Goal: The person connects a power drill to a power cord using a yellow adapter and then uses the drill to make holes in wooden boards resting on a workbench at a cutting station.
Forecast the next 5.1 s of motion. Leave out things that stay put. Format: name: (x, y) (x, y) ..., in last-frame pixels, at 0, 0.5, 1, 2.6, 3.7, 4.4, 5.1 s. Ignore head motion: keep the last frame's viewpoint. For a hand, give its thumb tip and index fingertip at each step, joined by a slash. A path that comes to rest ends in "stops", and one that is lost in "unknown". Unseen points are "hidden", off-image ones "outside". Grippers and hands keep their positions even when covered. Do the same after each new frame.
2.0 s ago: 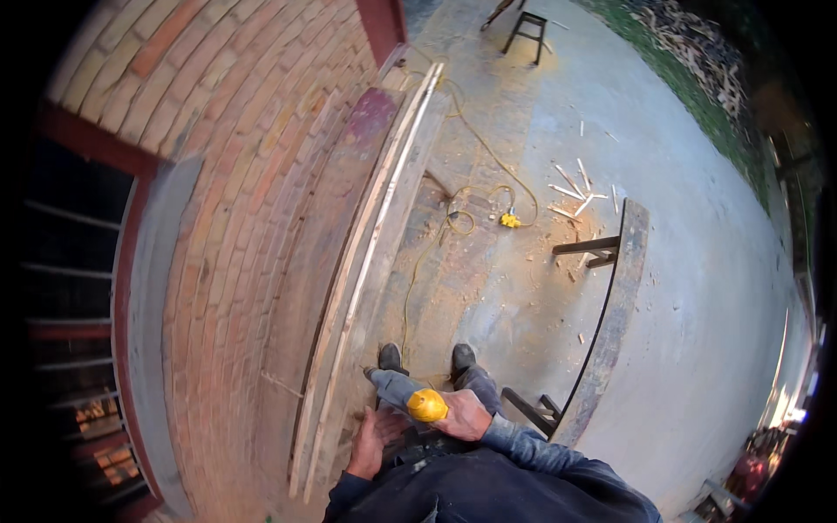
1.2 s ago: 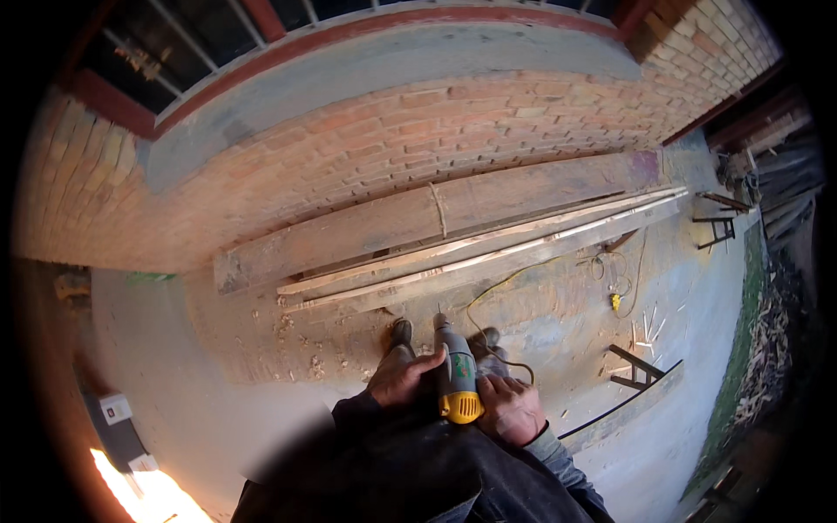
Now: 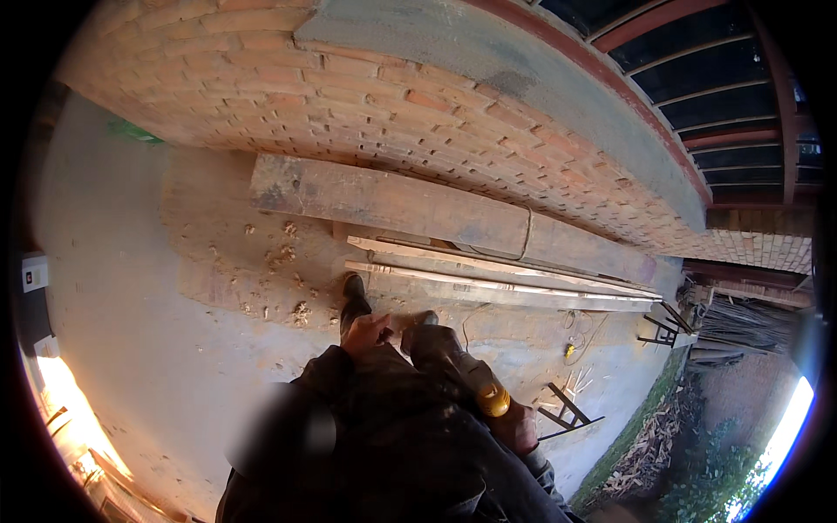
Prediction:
grey and yellow power drill: (485, 390) (450, 342) (393, 304) (373, 298) (368, 299) stops
left hand: (388, 316)/(389, 334) (341, 330)/(348, 332) (341, 345)/(346, 349) (376, 318)/(360, 289) (352, 286)/(373, 288) stops
right hand: (485, 409)/(494, 403) (454, 366)/(468, 354) (407, 331)/(409, 314) (385, 312)/(390, 306) (385, 313)/(388, 305) (381, 302)/(387, 297) (382, 305)/(386, 299)

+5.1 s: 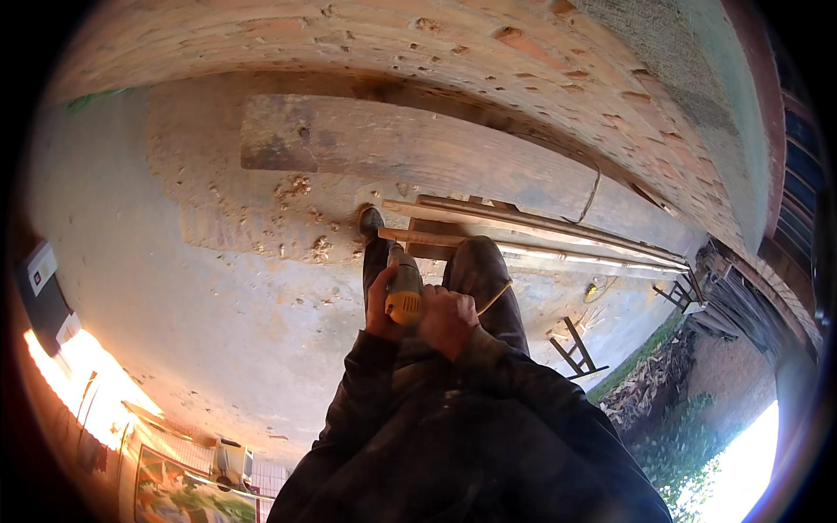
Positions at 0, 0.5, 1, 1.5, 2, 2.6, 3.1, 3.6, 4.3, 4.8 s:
grey and yellow power drill: (404, 288) (394, 281) (398, 275) (392, 270) (484, 335) (552, 386) (548, 379) (579, 389) (569, 385) (560, 385)
left hand: (388, 267)/(410, 271) (383, 257)/(409, 266) (389, 250)/(411, 260) (284, 309)/(289, 310) (324, 326)/(322, 325) (488, 298)/(481, 294) (536, 281)/(528, 275) (555, 243)/(545, 243) (626, 317)/(622, 313) (612, 302)/(609, 300)
right hand: (425, 310)/(429, 299) (410, 305)/(415, 299) (410, 305)/(415, 295) (405, 296)/(408, 289) (472, 353)/(463, 349) (549, 393)/(541, 388) (547, 382)/(542, 377) (576, 396)/(576, 387) (563, 390)/(566, 382) (557, 388)/(548, 387)

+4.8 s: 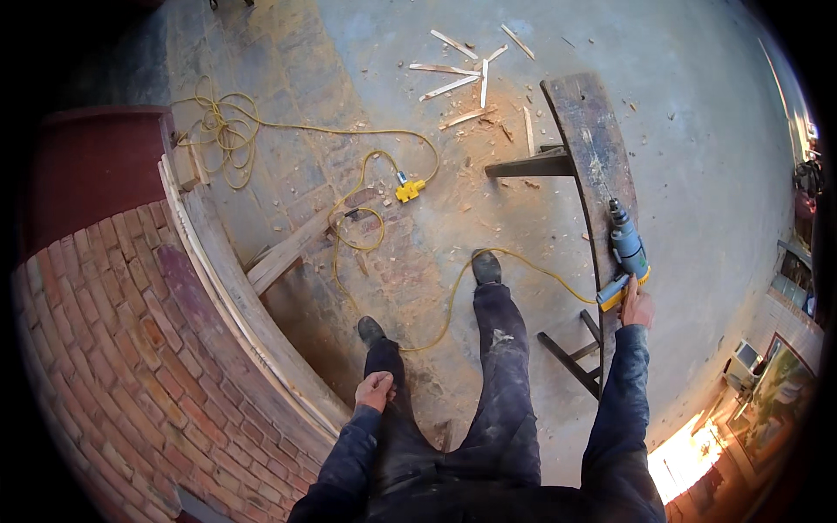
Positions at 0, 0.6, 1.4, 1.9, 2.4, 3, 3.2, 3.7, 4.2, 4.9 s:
yellow socket adapter with extension cord: (409, 191) (409, 191) (428, 238) (451, 263) (440, 266) (435, 262) (436, 262) (433, 262) (429, 262) (431, 252)
white plug on yellow drill cord: (400, 178) (400, 178) (416, 239) (423, 270) (420, 276) (421, 277) (419, 278) (419, 276) (420, 277) (420, 262)
left hand: (389, 375)/(392, 376) (387, 233)/(387, 213) (414, 246)/(408, 239) (423, 279)/(417, 272) (421, 289)/(417, 274) (424, 288)/(420, 278) (423, 289)/(418, 282) (420, 288)/(415, 281) (419, 293)/(415, 283) (419, 270)/(419, 261)
right hand: (629, 277)/(626, 291) (412, 326)/(421, 323) (449, 271)/(450, 274) (461, 263)/(449, 273) (454, 264)/(437, 273) (448, 264)/(433, 275) (446, 266)/(435, 279) (439, 268)/(432, 281) (433, 271)/(430, 286) (422, 289)/(419, 295)

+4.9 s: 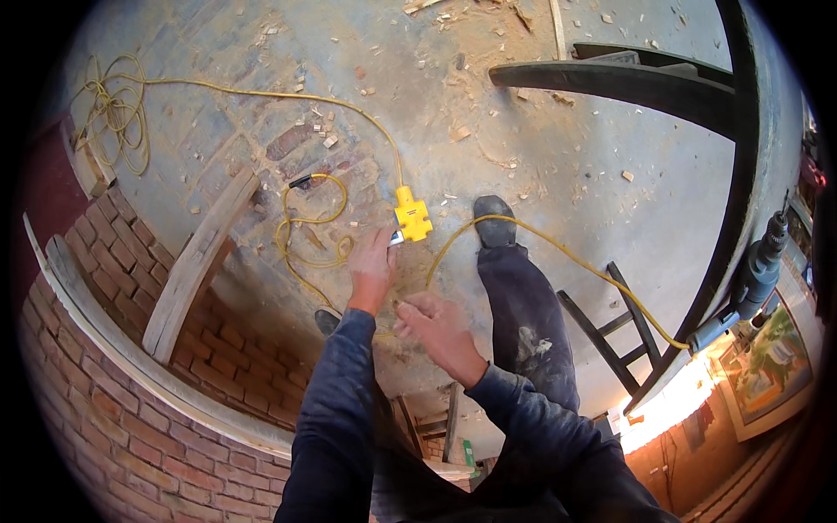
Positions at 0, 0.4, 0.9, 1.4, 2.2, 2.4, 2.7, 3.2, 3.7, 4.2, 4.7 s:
grey and yellow power drill: (756, 277) (756, 277) (756, 277) (746, 281) (780, 318) (770, 377) (743, 413) (723, 437) (710, 446) outside outside
white plug on yellow drill cord: (395, 238) (393, 222) (388, 211) stops
left hand: (396, 245)/(394, 232) (386, 231)/(386, 216) (405, 367)/(396, 354) (537, 424)/(528, 413) (769, 260)/(738, 248) (754, 287)/(730, 280) (697, 316)/(678, 312) (690, 340)/(673, 332) (674, 345)/(659, 342) (599, 508)/(610, 483) outside
right hand: (403, 305)/(399, 305) (401, 314)/(395, 316) (551, 361)/(544, 350) (693, 310)/(684, 301) (712, 338)/(712, 312) (702, 393)/(703, 359) (700, 405)/(687, 391) (664, 419)/(658, 408) (657, 426)/(650, 412) (636, 521)/(626, 509) outside

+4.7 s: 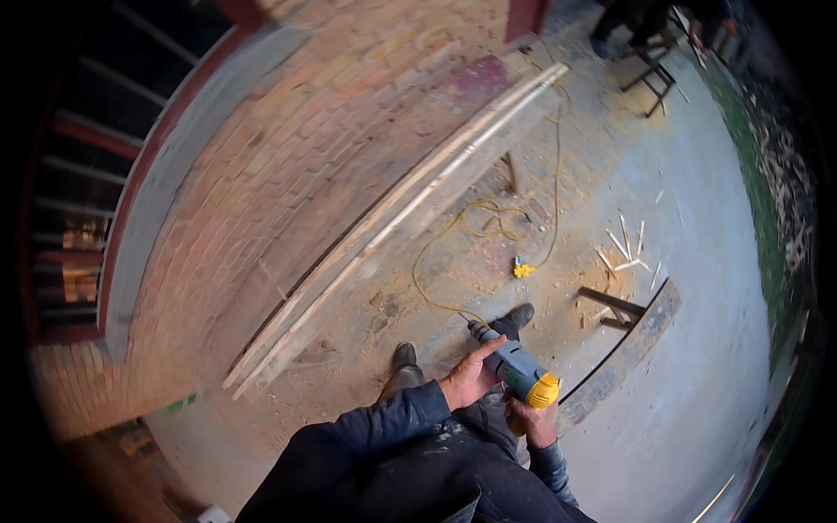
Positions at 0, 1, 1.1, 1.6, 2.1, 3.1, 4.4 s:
grey and yellow power drill: (521, 371) (352, 418) (338, 426) (256, 427) (235, 441) (212, 427) (245, 421)
left hand: (496, 338)/(512, 344) (293, 454)/(302, 454) (281, 452)/(289, 452) (260, 455)/(267, 455) (243, 437)/(245, 440) (236, 431)/(239, 432) (237, 414)/(243, 415)
right hand: (509, 402)/(513, 390) (338, 454)/(344, 437) (319, 461)/(328, 450) (243, 449)/(247, 439) (216, 456)/(221, 446) (196, 442)/(197, 433) (218, 428)/(218, 424)

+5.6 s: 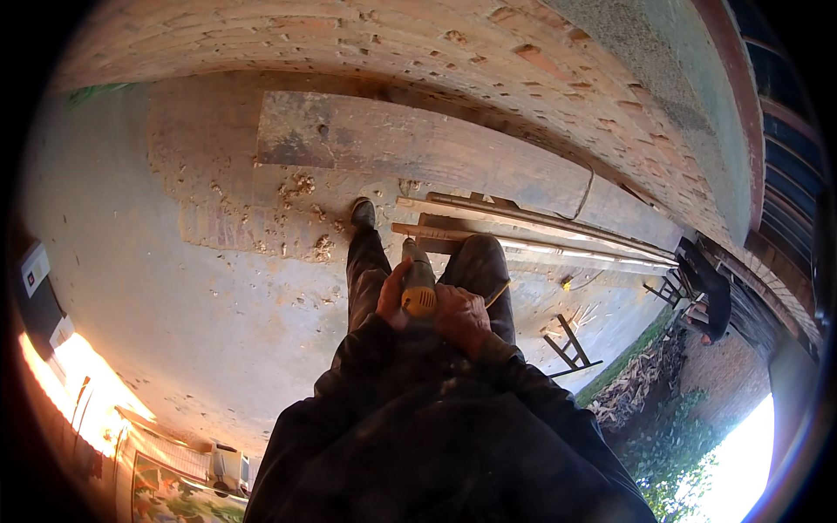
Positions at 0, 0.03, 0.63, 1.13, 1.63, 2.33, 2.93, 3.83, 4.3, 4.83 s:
left hand: (416, 295)/(414, 262) (416, 297)/(414, 262) (403, 255)/(415, 256) (409, 253)/(418, 259) (412, 252)/(421, 259) (410, 253)/(420, 260) (409, 253)/(420, 261) (405, 253)/(421, 262) stops
right hand: (438, 302)/(440, 298) (437, 303)/(440, 298) (426, 301)/(437, 294) (423, 299)/(436, 294) (427, 299)/(436, 295) (417, 302)/(436, 296) (423, 301)/(436, 295) stops

